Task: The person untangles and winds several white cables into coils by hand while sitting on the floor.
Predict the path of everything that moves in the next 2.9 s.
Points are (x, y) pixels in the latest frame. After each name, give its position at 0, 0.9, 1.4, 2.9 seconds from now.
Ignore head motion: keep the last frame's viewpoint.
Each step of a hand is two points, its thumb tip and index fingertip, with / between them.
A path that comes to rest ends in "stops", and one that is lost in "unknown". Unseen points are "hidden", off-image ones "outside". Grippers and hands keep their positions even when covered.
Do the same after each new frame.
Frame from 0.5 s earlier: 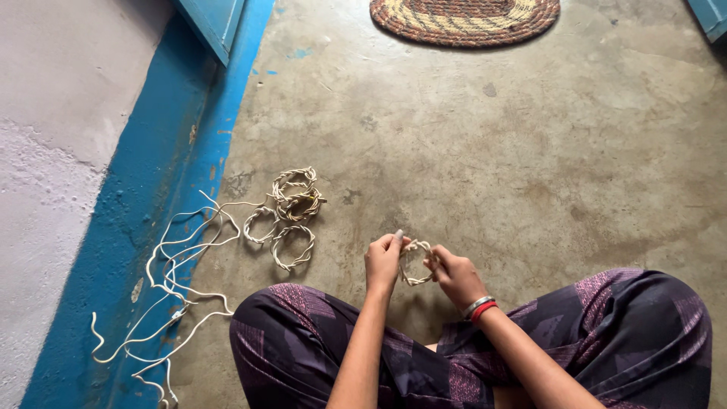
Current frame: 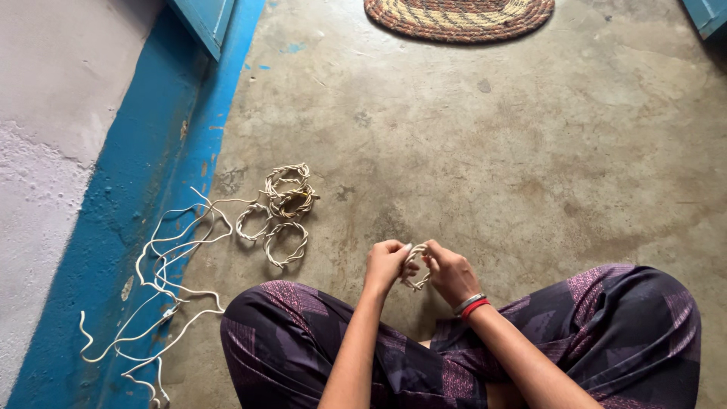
coiled white cable: (417, 266) (416, 268) (424, 262) (424, 251)
left hand: (408, 246)/(412, 253) (410, 249)/(411, 251) (417, 247)/(420, 247) (412, 243)/(404, 241)

